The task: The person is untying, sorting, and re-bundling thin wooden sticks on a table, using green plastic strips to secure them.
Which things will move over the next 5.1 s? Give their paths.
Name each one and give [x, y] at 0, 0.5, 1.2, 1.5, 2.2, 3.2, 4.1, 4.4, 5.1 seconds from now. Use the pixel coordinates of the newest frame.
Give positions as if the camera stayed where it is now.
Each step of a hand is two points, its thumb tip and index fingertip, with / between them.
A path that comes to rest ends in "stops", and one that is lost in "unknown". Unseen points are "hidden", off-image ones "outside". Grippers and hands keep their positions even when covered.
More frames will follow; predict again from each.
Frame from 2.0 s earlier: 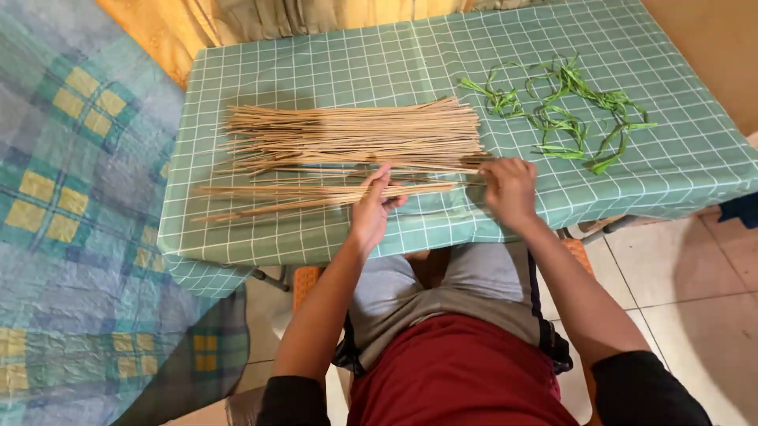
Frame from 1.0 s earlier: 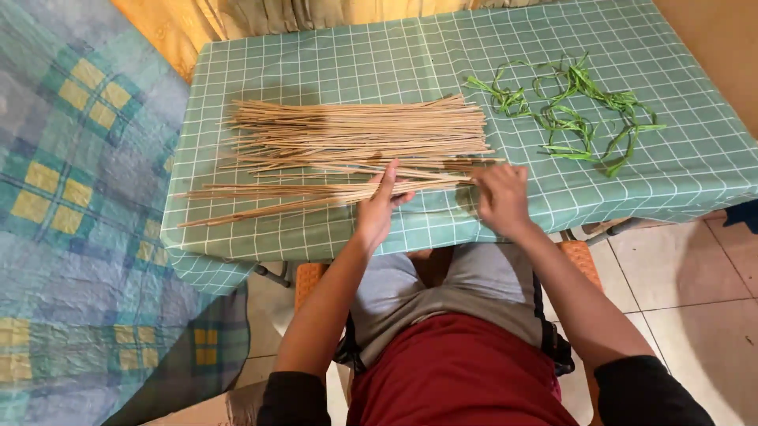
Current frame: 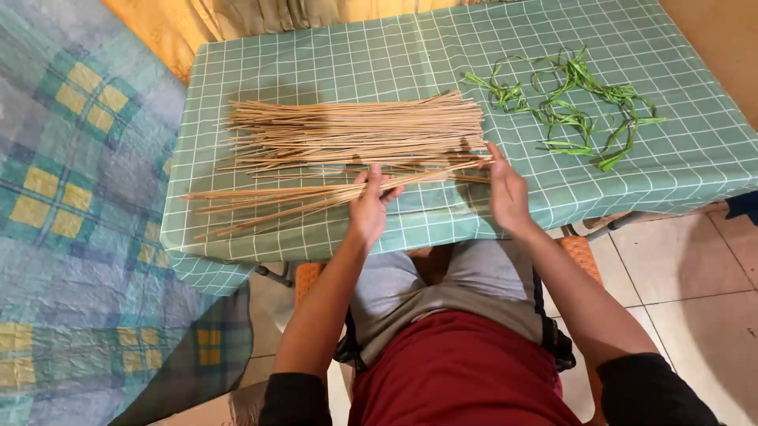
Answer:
bundle of thin wooden sticks: [329, 195] [331, 190] [341, 181] [326, 199] [324, 197] [322, 197] [315, 203] [316, 203] [321, 197]
left hand: [373, 168]/[378, 179] [379, 169]/[384, 183] [399, 188]/[402, 170] [383, 177]/[386, 167] [391, 177]/[396, 169] [398, 177]/[402, 183] [387, 173]/[390, 165] [392, 177]/[398, 176] [395, 180]/[405, 167]
right hand: [499, 166]/[487, 146] [460, 186]/[449, 170] [450, 194]/[445, 192] [474, 179]/[474, 171] [493, 164]/[489, 166] [466, 180]/[473, 162] [489, 163]/[486, 165] [469, 175]/[465, 177] [457, 186]/[453, 184]

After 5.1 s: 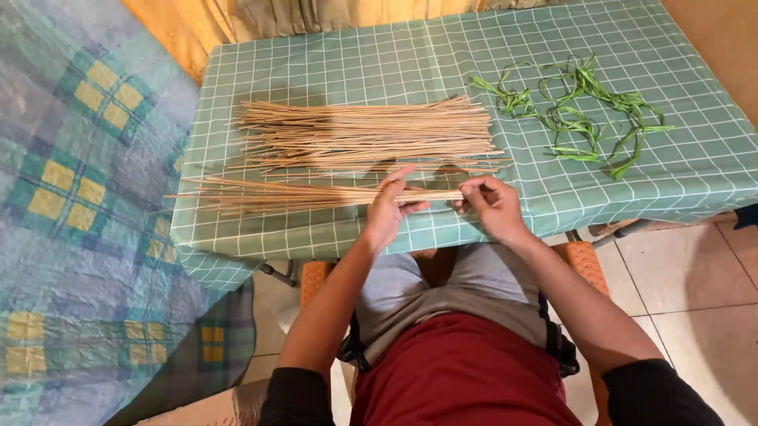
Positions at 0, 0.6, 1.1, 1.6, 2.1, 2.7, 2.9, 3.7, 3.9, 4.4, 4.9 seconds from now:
bundle of thin wooden sticks: [329, 195] [339, 159] [378, 124] [394, 117] [392, 111] [410, 111] [389, 109] [398, 111] [403, 106] [391, 107] [395, 113]
thin wooden stick: hidden hidden hidden [383, 179] [466, 93] [413, 127] [411, 117] [407, 103] [415, 106] hidden hidden
thin wooden stick: hidden hidden hidden hidden [354, 181] [354, 181] [354, 181] [354, 181] [354, 181] [431, 146] [437, 114]
left hand: [403, 180]/[413, 168] [409, 179]/[418, 184] [406, 174]/[416, 184] [389, 166]/[414, 186] [386, 167]/[414, 188] [422, 171]/[430, 187] [412, 154]/[419, 171] [399, 165]/[417, 181] [403, 167]/[420, 185] [395, 167]/[413, 188] [396, 167]/[424, 180]
right hand: [465, 188]/[460, 186] [425, 227]/[435, 242] [443, 206]/[443, 217] [472, 186]/[468, 182] [491, 169]/[488, 167] [426, 216]/[426, 208] [428, 225]/[436, 210] [449, 194]/[445, 186] [453, 195]/[452, 177] [492, 176]/[491, 175] [446, 178]/[437, 174]

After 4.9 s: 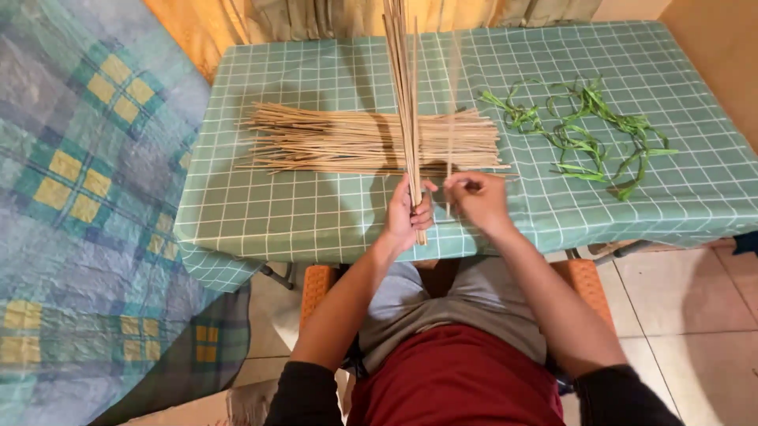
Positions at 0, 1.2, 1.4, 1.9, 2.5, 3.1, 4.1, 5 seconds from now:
left hand: [406, 174]/[433, 188] [412, 170]/[427, 190] [405, 170]/[430, 189] [401, 169]/[433, 184] [404, 171]/[436, 187] [442, 193]/[435, 192] [415, 169]/[424, 199] [404, 170]/[430, 187]
right hand: [455, 188]/[446, 183] [428, 262]/[444, 230] [419, 249]/[444, 232] [466, 184]/[463, 171] [498, 173]/[497, 171] [440, 200]/[436, 200] [420, 267]/[434, 215] [474, 189]/[470, 188]

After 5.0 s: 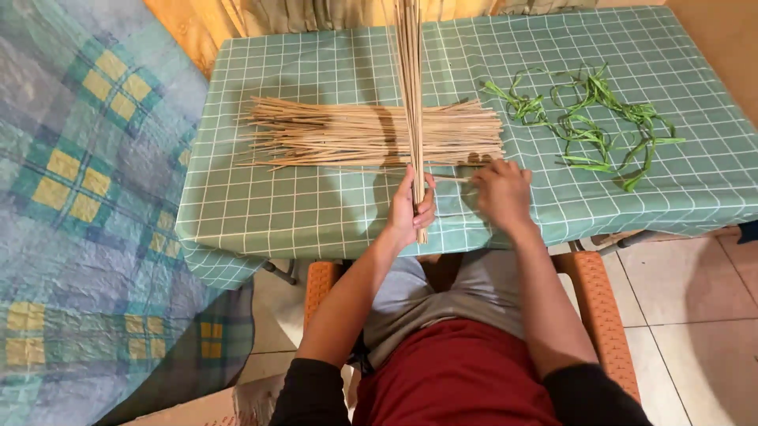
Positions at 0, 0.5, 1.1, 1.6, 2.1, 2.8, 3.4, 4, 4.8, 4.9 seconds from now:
bundle of thin wooden sticks: [413, 118] [419, 116] [425, 124] [408, 123] [416, 120] [415, 114] [417, 117] [401, 130] [417, 122] [417, 121]
thin wooden stick: [397, 174] [461, 144] hidden hidden hidden hidden hidden hidden hidden hidden
thin wooden stick: hidden hidden hidden hidden hidden [436, 161] [429, 115] hidden hidden hidden
left hand: [407, 166]/[434, 183] [424, 171]/[438, 185] [436, 178]/[434, 193] [409, 163]/[428, 185] [406, 166]/[432, 186] [407, 167]/[432, 189] [431, 177]/[430, 186] [422, 172]/[424, 185] [408, 168]/[434, 183] [408, 168]/[434, 184]
right hand: [478, 184]/[474, 183] [459, 200]/[453, 199] [429, 222]/[441, 213] [418, 244]/[430, 220] [468, 174]/[462, 165] [519, 156]/[515, 154] [428, 218]/[424, 212] [417, 275]/[429, 224] [477, 174]/[461, 153] [466, 170]/[460, 157]

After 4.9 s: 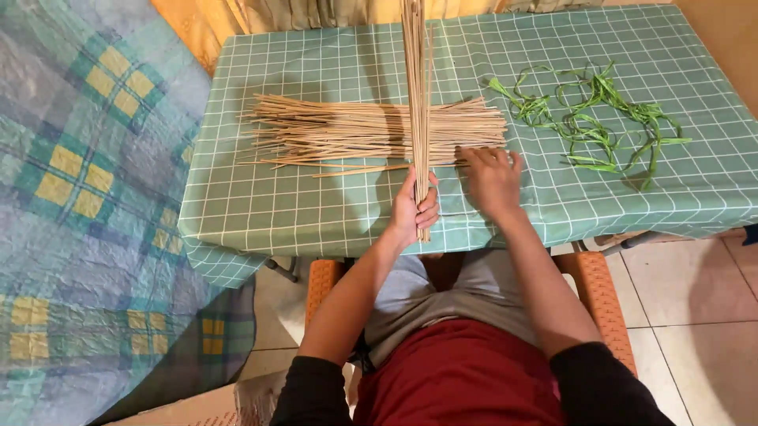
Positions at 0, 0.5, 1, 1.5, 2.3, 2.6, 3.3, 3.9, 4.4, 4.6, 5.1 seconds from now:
bundle of thin wooden sticks: [419, 118] [419, 119] [428, 115] [420, 117] [411, 115] [415, 114] [419, 112] [423, 113] [426, 117] [397, 122] [406, 122]
thin wooden stick: hidden [444, 126] [434, 130] [401, 150] hidden hidden hidden hidden hidden hidden hidden
thin wooden stick: hidden hidden hidden hidden hidden hidden [412, 141] [444, 131] [433, 135] [419, 139] hidden
left hand: [410, 166]/[436, 182] [409, 167]/[436, 183] [429, 172]/[441, 183] [421, 170]/[434, 193] [408, 166]/[431, 187] [406, 164]/[431, 185] [408, 166]/[434, 189] [442, 173]/[439, 190] [442, 181]/[437, 194] [434, 175]/[434, 203] [399, 163]/[428, 182]
right hand: [469, 168]/[462, 155] [496, 162]/[492, 159] [431, 207]/[431, 204] [433, 237]/[428, 210] [417, 250]/[435, 226] [469, 178]/[462, 170] [504, 168]/[497, 164] [445, 214]/[449, 188] [429, 219]/[432, 211] [428, 226]/[442, 203] [430, 248]/[438, 212]

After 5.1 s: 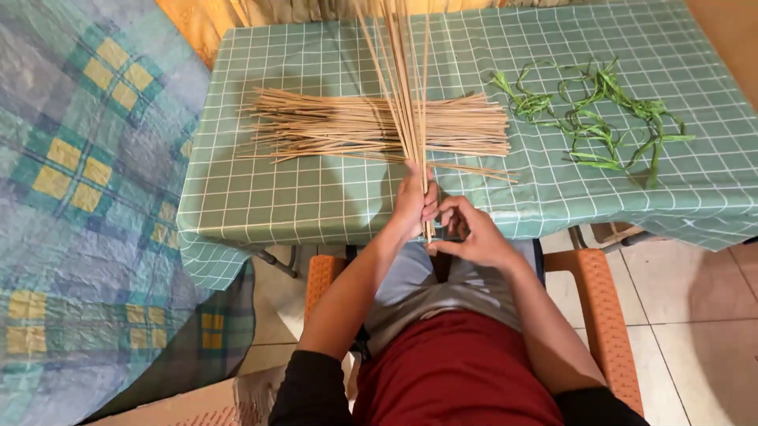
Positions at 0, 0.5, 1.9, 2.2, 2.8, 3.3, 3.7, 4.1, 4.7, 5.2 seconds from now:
bundle of thin wooden sticks: [410, 118] [421, 117] [414, 108] [411, 103] [409, 102] [418, 107] [409, 107] [407, 114] [401, 119] [401, 115]
thin wooden stick: hidden hidden [390, 167] [400, 162] [516, 106] hidden hidden hidden hidden hidden
left hand: [403, 160]/[432, 180] [417, 161]/[437, 176] [408, 162]/[434, 178] [406, 162]/[434, 178] [409, 164]/[435, 178] [444, 169]/[442, 180] [433, 164]/[435, 189] [434, 167]/[430, 180] [414, 161]/[429, 177] [407, 161]/[429, 177]
right hand: [433, 246]/[442, 210] [427, 241]/[441, 212] [476, 179]/[473, 175] [498, 178]/[494, 176] [525, 173]/[517, 171] [436, 220]/[438, 219] [429, 235]/[435, 224] [448, 270]/[444, 253] [429, 261]/[437, 251] [431, 243]/[440, 238]

